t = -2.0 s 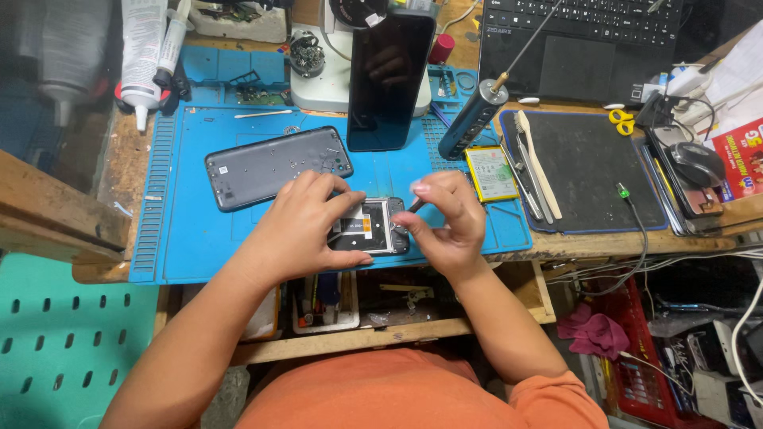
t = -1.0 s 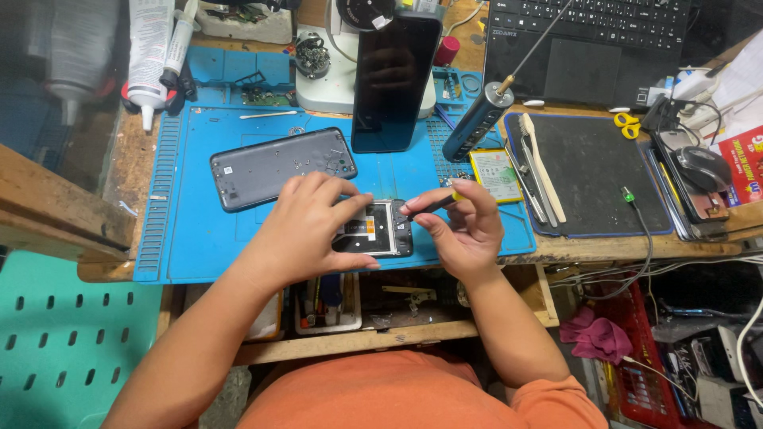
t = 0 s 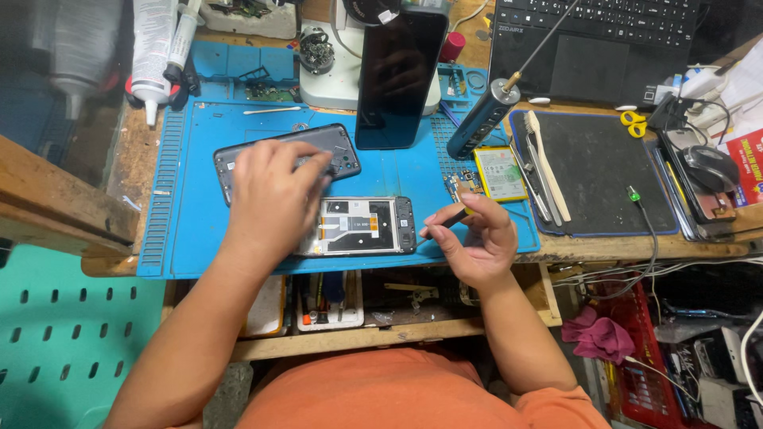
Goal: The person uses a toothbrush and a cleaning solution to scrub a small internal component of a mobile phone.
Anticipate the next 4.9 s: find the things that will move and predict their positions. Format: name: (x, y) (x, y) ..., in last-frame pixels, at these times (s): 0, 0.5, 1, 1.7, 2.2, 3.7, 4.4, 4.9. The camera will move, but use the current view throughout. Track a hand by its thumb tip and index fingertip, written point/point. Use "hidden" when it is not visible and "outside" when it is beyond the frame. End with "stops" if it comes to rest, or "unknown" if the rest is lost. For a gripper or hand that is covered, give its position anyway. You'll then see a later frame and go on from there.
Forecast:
black precision screwdriver with yellow cap: (448, 222) (440, 232) (436, 244) (430, 242) (427, 236) (431, 239) (448, 219) (456, 228)
left hand: (323, 180)/(327, 159) (360, 265)/(358, 199) (362, 262)/(357, 198) (362, 262)/(356, 199) (360, 262)/(356, 199) (362, 264)/(358, 200) (373, 254)/(372, 216) (343, 205)/(339, 200)
right hand: (434, 231)/(462, 195) (424, 242)/(445, 211) (414, 250)/(429, 232) (428, 242)/(427, 228) (435, 238)/(432, 224) (407, 246)/(424, 221) (435, 232)/(479, 190) (442, 242)/(509, 217)

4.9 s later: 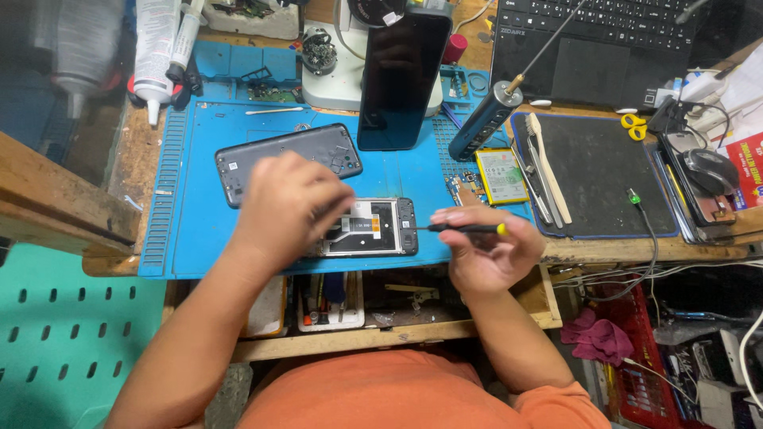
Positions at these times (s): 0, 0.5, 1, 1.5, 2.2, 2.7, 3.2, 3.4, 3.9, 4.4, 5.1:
black precision screwdriver with yellow cap: (459, 228) (465, 217) (438, 223) (432, 230) (427, 240) (424, 243) (426, 251) (424, 244) (411, 247) (422, 237) (419, 239)
left hand: (346, 204)/(341, 198) (353, 206)/(351, 173) (364, 261)/(376, 205) stops
right hand: (444, 242)/(512, 216) (454, 221)/(498, 188) (423, 234)/(451, 199) (413, 238)/(440, 209) (410, 244)/(431, 229) (406, 250)/(419, 238) (409, 285)/(427, 251) (403, 246)/(423, 233) (410, 252)/(412, 238) (421, 239)/(425, 226) (422, 241)/(421, 226)

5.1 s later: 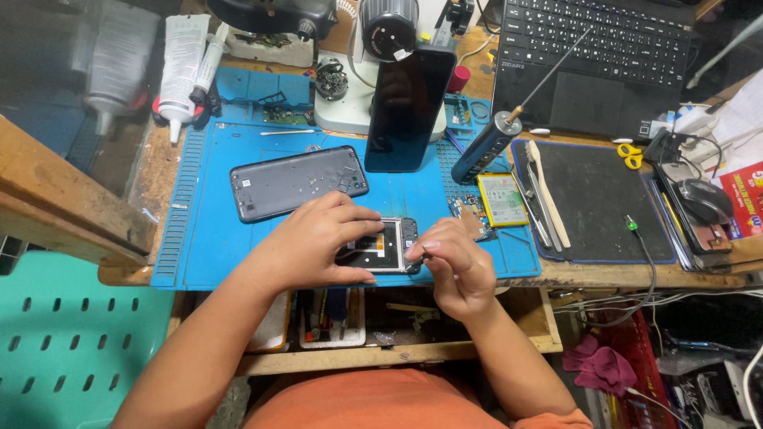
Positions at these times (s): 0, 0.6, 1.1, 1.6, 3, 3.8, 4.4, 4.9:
black precision screwdriver with yellow cap: (422, 256) (424, 252) (428, 247) (421, 258) (442, 250) (419, 238) (457, 216) (427, 248)
left hand: (368, 281)/(380, 226) (368, 284)/(380, 227) (368, 286)/(380, 228) (368, 285)/(381, 227) (373, 279)/(381, 229) (375, 252)/(369, 240) (327, 185)/(328, 170) (370, 293)/(386, 226)
right hand: (425, 258)/(424, 243) (427, 251)/(432, 228) (430, 251)/(436, 229) (426, 267)/(428, 249) (422, 265)/(463, 229) (396, 252)/(446, 226) (442, 222)/(476, 185) (441, 254)/(409, 237)

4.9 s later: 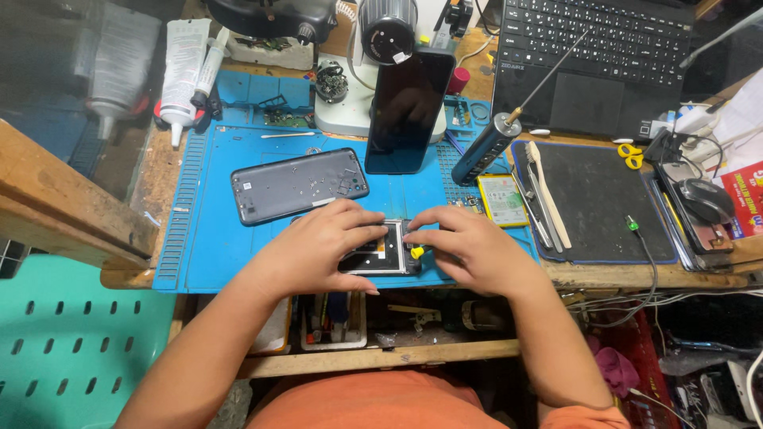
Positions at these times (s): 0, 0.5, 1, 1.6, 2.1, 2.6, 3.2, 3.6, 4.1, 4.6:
black precision screwdriver with yellow cap: (427, 250) (422, 254) (421, 258) (460, 273) (452, 290) (442, 293) (439, 296) (439, 277) (424, 254) (418, 266)
small black phone speaker cover: (411, 248) (411, 248) (411, 248) (407, 252) (398, 265) (394, 267) (396, 270) (394, 267) (391, 268) (390, 276)
left hand: (370, 295)/(385, 228) (370, 284)/(383, 234) (369, 288)/(382, 233) (366, 287)/(381, 236) (377, 305)/(393, 239) (392, 305)/(399, 243) (395, 305)/(401, 242) (392, 306)/(403, 225) (389, 308)/(398, 204) (389, 308)/(398, 203)
right hand: (441, 256)/(409, 240) (442, 255)/(402, 244) (441, 254)/(406, 248) (436, 257)/(440, 250) (424, 270)/(437, 269) (420, 271)/(432, 273) (435, 274)/(418, 264) (437, 272)/(419, 257) (417, 273)/(405, 251) (415, 285)/(403, 265)

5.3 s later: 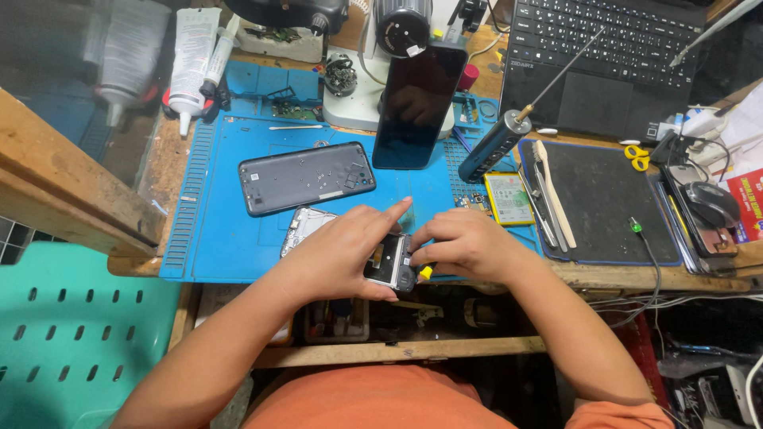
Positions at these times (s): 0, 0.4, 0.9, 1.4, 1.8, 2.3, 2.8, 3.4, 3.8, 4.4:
opened smartphone chassis: (351, 249) (352, 248) (359, 239) (363, 234) (362, 236) (362, 237) (361, 236) (360, 232) (355, 233) (353, 234)
black precision screwdriver with yellow cap: (434, 267) (482, 215) (542, 240) (517, 241) (509, 233) (499, 231) (486, 220) (524, 228) (440, 237) (485, 232)
small black phone speaker cover: (407, 266) (408, 262) (419, 248) (421, 240) (421, 240) (423, 243) (421, 242) (421, 237) (415, 237) (446, 223)
left hand: (390, 306)/(409, 199) (393, 305)/(408, 197) (401, 284)/(421, 202) (408, 276)/(416, 201) (406, 276)/(416, 204) (407, 279)/(416, 207) (414, 279)/(416, 206) (411, 272)/(415, 205) (401, 274)/(414, 209) (403, 274)/(407, 193)
right hand: (430, 273)/(419, 264) (470, 210)/(459, 196) (546, 248)/(527, 217) (488, 244)/(509, 230) (482, 235)/(502, 222) (469, 234)/(489, 221) (470, 221)/(475, 213) (495, 219)/(510, 210) (414, 246)/(420, 208) (455, 226)/(465, 209)

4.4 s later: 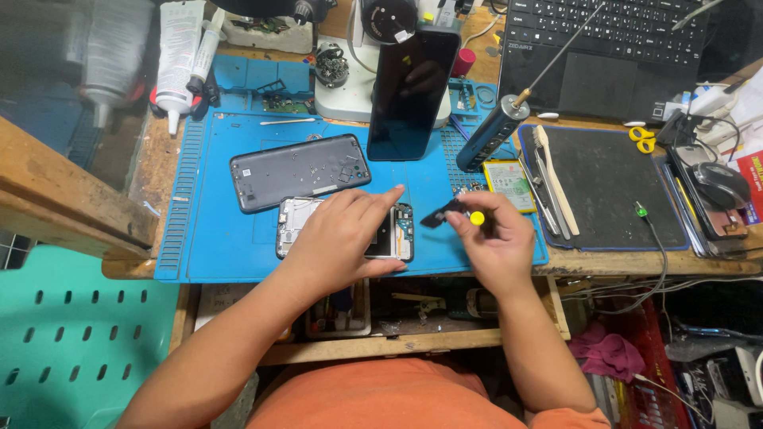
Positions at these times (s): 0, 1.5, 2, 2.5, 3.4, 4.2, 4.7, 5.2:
black precision screwdriver with yellow cap: (482, 223) (414, 227) (409, 229) (399, 230) (413, 219) (463, 174) (459, 234) (551, 194)
small black phone speaker cover: (441, 216) (424, 188) stops
left hand: (399, 269)/(400, 186) (398, 279)/(397, 185) (388, 275)/(389, 186) (387, 274)/(391, 186) (388, 273)/(388, 193) (387, 271)/(391, 207) stops
right hand: (451, 218)/(460, 200) (416, 234)/(409, 221) (411, 235)/(411, 226) (410, 238)/(416, 224) (422, 227)/(405, 211) (441, 166)/(434, 163) (442, 240)/(440, 224) (530, 182)/(532, 163)

